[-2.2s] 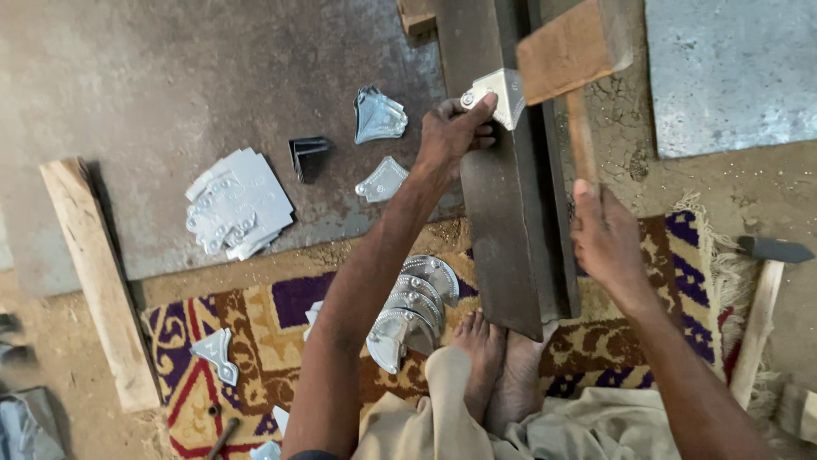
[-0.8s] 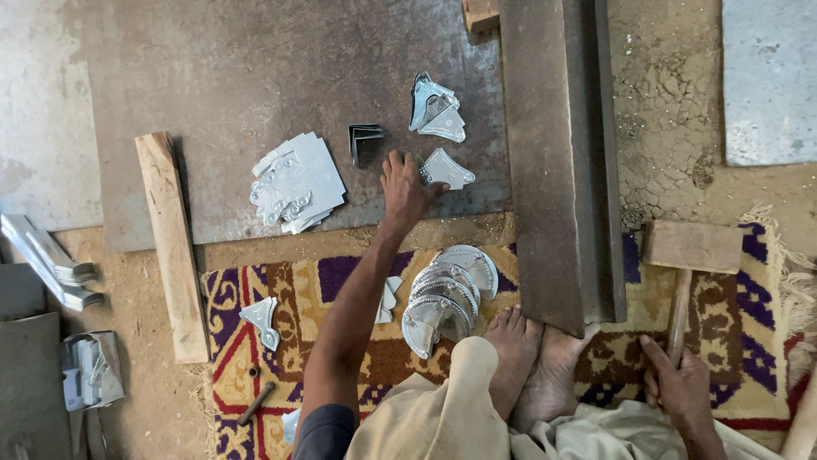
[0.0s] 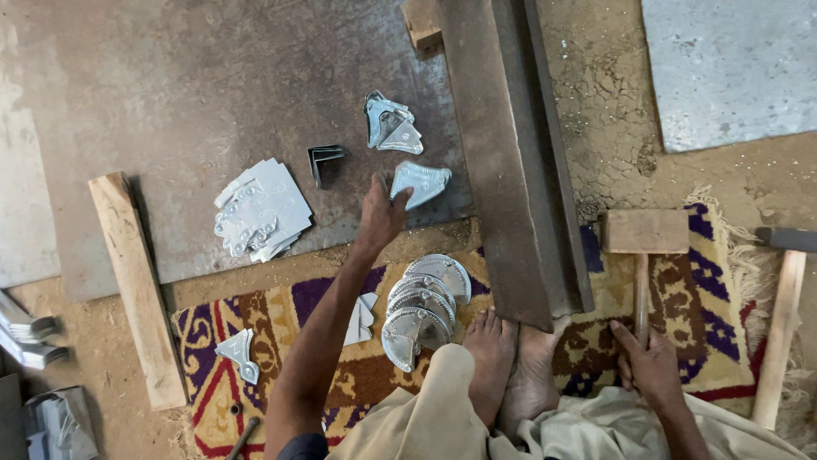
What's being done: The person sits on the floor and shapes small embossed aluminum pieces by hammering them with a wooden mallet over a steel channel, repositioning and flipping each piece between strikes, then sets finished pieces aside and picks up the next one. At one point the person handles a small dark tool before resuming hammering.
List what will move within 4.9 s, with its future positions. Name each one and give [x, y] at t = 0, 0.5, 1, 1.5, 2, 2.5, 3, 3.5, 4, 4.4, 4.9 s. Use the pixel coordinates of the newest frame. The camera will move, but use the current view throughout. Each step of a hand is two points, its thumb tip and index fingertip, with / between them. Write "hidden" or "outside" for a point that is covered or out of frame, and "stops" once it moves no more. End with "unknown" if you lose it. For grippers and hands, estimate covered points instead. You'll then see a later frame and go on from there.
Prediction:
wooden mallet: [645, 248] [644, 247] [643, 247] [644, 243] [617, 132] [638, 8] [648, 9] [613, 34] outside outside [583, 91]
embossed aluminum corner piece: [420, 183] [501, 147] [519, 123] [513, 90] [512, 76] [509, 77] [515, 83] [514, 85] [517, 84] [512, 83] [509, 81]
left hand: [414, 188]/[396, 175] [468, 144]/[469, 130] [476, 130]/[479, 123] [477, 99]/[479, 102] [481, 95]/[483, 103] [484, 97]/[485, 106] [483, 97]/[485, 103] [480, 100]/[480, 104] [480, 100]/[481, 105] [479, 104]/[479, 110] [485, 98]/[485, 107]
right hand: [613, 325]/[623, 345] [615, 327]/[622, 347] [614, 326]/[623, 347] [644, 315]/[631, 341] [609, 234]/[598, 263] [601, 141]/[595, 188] [646, 188]/[616, 225] [612, 204]/[600, 227] [670, 187]/[633, 214] [683, 162]/[640, 192] [595, 215]/[583, 229]

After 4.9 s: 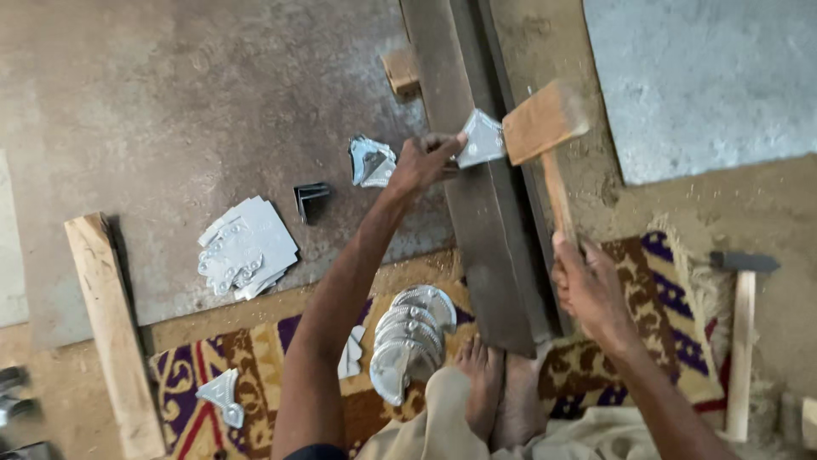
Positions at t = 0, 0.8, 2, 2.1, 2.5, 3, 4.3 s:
wooden mallet: [546, 138] [747, 220] [705, 93] [586, 87] [550, 141] [606, 191] [725, 98]
embossed aluminum corner piece: [481, 139] [490, 137] [485, 137] [484, 138] [482, 136] [480, 118] [483, 143]
left hand: [461, 141]/[461, 149] [469, 140]/[459, 149] [464, 144]/[459, 153] [467, 144]/[459, 154] [468, 145]/[459, 157] [501, 154]/[521, 135] [470, 145]/[466, 158]
right hand: [564, 247]/[555, 260] [704, 241]/[649, 268] [625, 191]/[594, 209] [578, 204]/[573, 210] [564, 244]/[556, 250] [590, 283]/[585, 293] [616, 223]/[586, 249]

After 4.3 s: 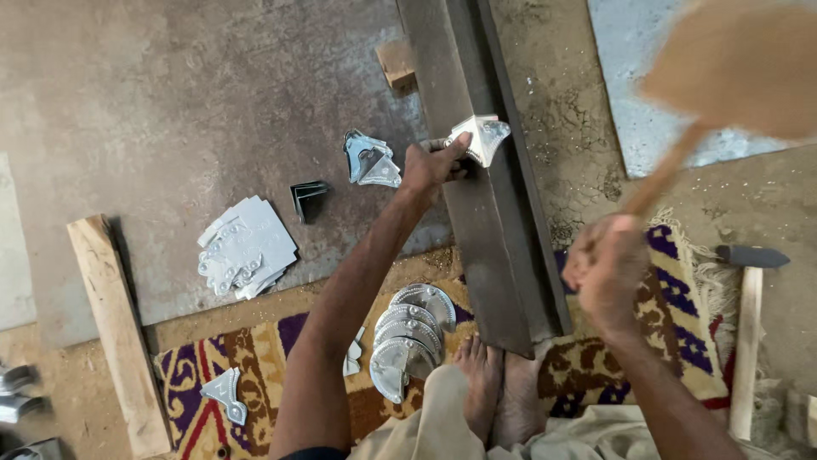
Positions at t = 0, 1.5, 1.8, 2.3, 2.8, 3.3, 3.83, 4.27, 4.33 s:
wooden mallet: [728, 89] [637, 245] [637, 245] hidden hidden hidden [613, 245] [615, 243] hidden
embossed aluminum corner piece: [380, 171] [380, 171] [373, 158] [253, 308] [225, 364] [238, 360] [239, 373] stops
embossed aluminum corner piece: [480, 138] [390, 187] [382, 162] [267, 314] [230, 360] [242, 360] [242, 376] stops
stack of bent aluminum corner pieces: [364, 155] [364, 155] [365, 149] [248, 302] [221, 364] [235, 361] [235, 373] stops
stack of dark L-shaped metal brackets: [305, 197] [305, 197] [305, 197] [305, 197] [305, 197] [305, 197] [305, 197] [318, 207] [316, 231]
left hand: [467, 140]/[464, 153] [382, 186]/[370, 181] [369, 151]/[344, 138] [250, 305]/[250, 292] [211, 365]/[214, 364] [245, 367]/[202, 359] [288, 252]/[239, 227] [313, 210]/[308, 196] [313, 236]/[307, 221]
right hand: [615, 219]/[585, 246] [606, 320]/[614, 334] [607, 318]/[611, 333] [607, 314]/[612, 337] [609, 309]/[617, 338] [610, 309]/[619, 346] [605, 312]/[615, 335] [611, 317]/[615, 335] [611, 318]/[615, 335]

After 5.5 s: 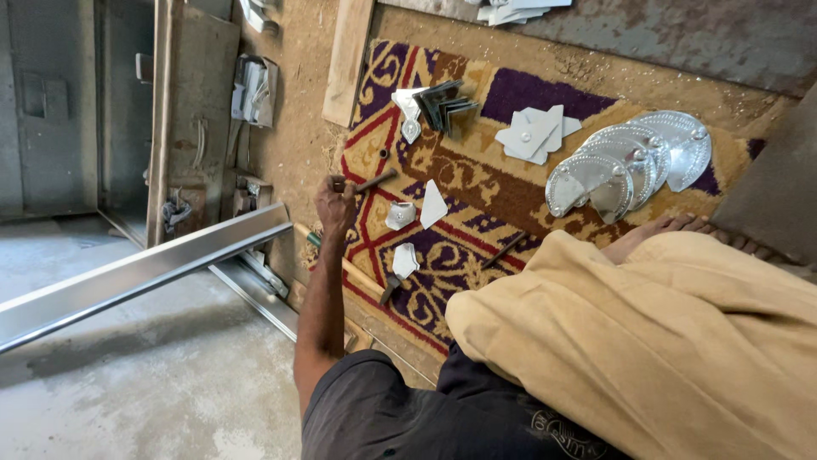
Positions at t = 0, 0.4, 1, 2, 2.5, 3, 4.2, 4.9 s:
small stack of octagonal aluminum plates: [401, 215] [401, 215] [402, 219] [701, 12] stops
stack of octagonal aluminum plates: [405, 261] [405, 261] [405, 261] [405, 261] [405, 261] [406, 258] [803, 139] [778, 136]
left hand: [354, 179]/[349, 178] [400, 214]/[391, 189] [403, 220]/[399, 205] [625, 30]/[618, 2] [399, 234]/[375, 216] [412, 264]/[400, 255] [782, 160]/outside [755, 93]/[754, 123]

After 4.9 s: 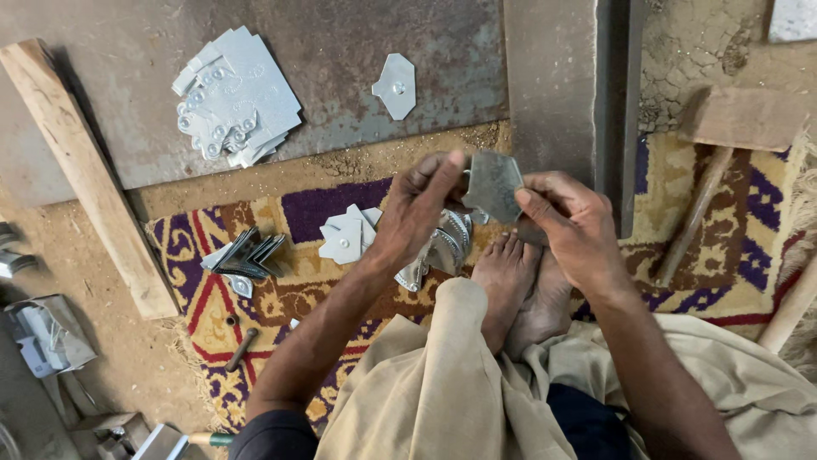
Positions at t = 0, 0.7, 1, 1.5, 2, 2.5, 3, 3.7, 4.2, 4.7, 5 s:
stack of octagonal aluminum plates: [493, 187] [491, 198] [487, 194] [495, 194] [496, 194] [499, 193] [525, 182] [481, 25] [454, 31] [466, 72] [460, 74]
left hand: [457, 161]/[477, 170] [478, 198]/[476, 172] [485, 192]/[481, 167] [494, 194]/[497, 186] [488, 192]/[496, 188] [490, 188]/[494, 189] [522, 165]/[546, 164] [459, 34]/[458, 32] [423, 3]/[419, 13] [459, 47]/[473, 62] [444, 48]/[458, 60]
right hand: [523, 197]/[517, 186] [505, 202]/[502, 181] [478, 232]/[500, 156] [489, 241]/[494, 164] [492, 239]/[495, 166] [496, 238]/[502, 167] [527, 229]/[558, 134] [479, 71]/outside [449, 78]/[472, 7] [465, 123]/[472, 44] [463, 125]/[461, 46]

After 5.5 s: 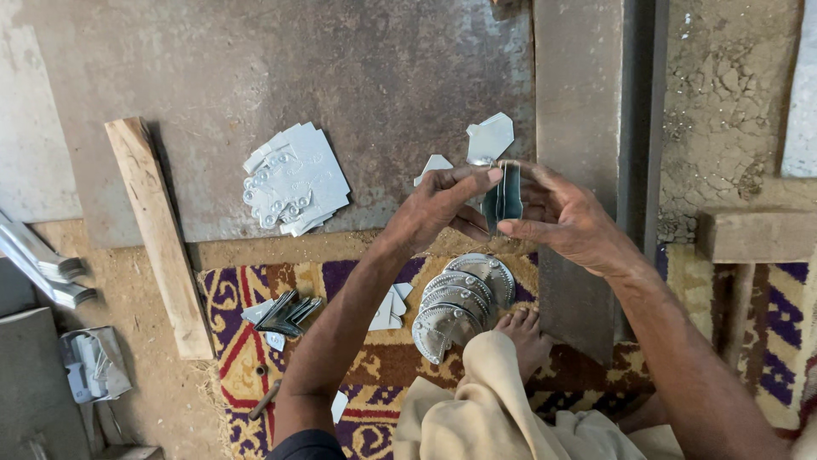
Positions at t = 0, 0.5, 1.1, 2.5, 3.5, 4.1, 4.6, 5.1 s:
wooden mallet: [756, 250] [756, 250] [756, 250] [727, 251] outside [755, 54] outside outside
stack of octagonal aluminum plates: [506, 197] [518, 168] [528, 164] [580, 60] [584, 71] stops
octagonal aluminum plate: hidden [477, 158] [437, 98] stops
left hand: [487, 178]/[491, 182] [476, 158]/[471, 144] [501, 170]/[492, 154] [581, 46]/[577, 48] [586, 60]/[580, 61] [584, 57]/[577, 60] [583, 59]/[576, 64] [587, 59]/[576, 69]
right hand: [509, 234]/[511, 168] [506, 207]/[527, 153] [520, 213]/[561, 145] [705, 338]/[735, 317] outside/[771, 237] [717, 213]/[687, 254] [767, 204]/[710, 235] [808, 214]/[731, 228]

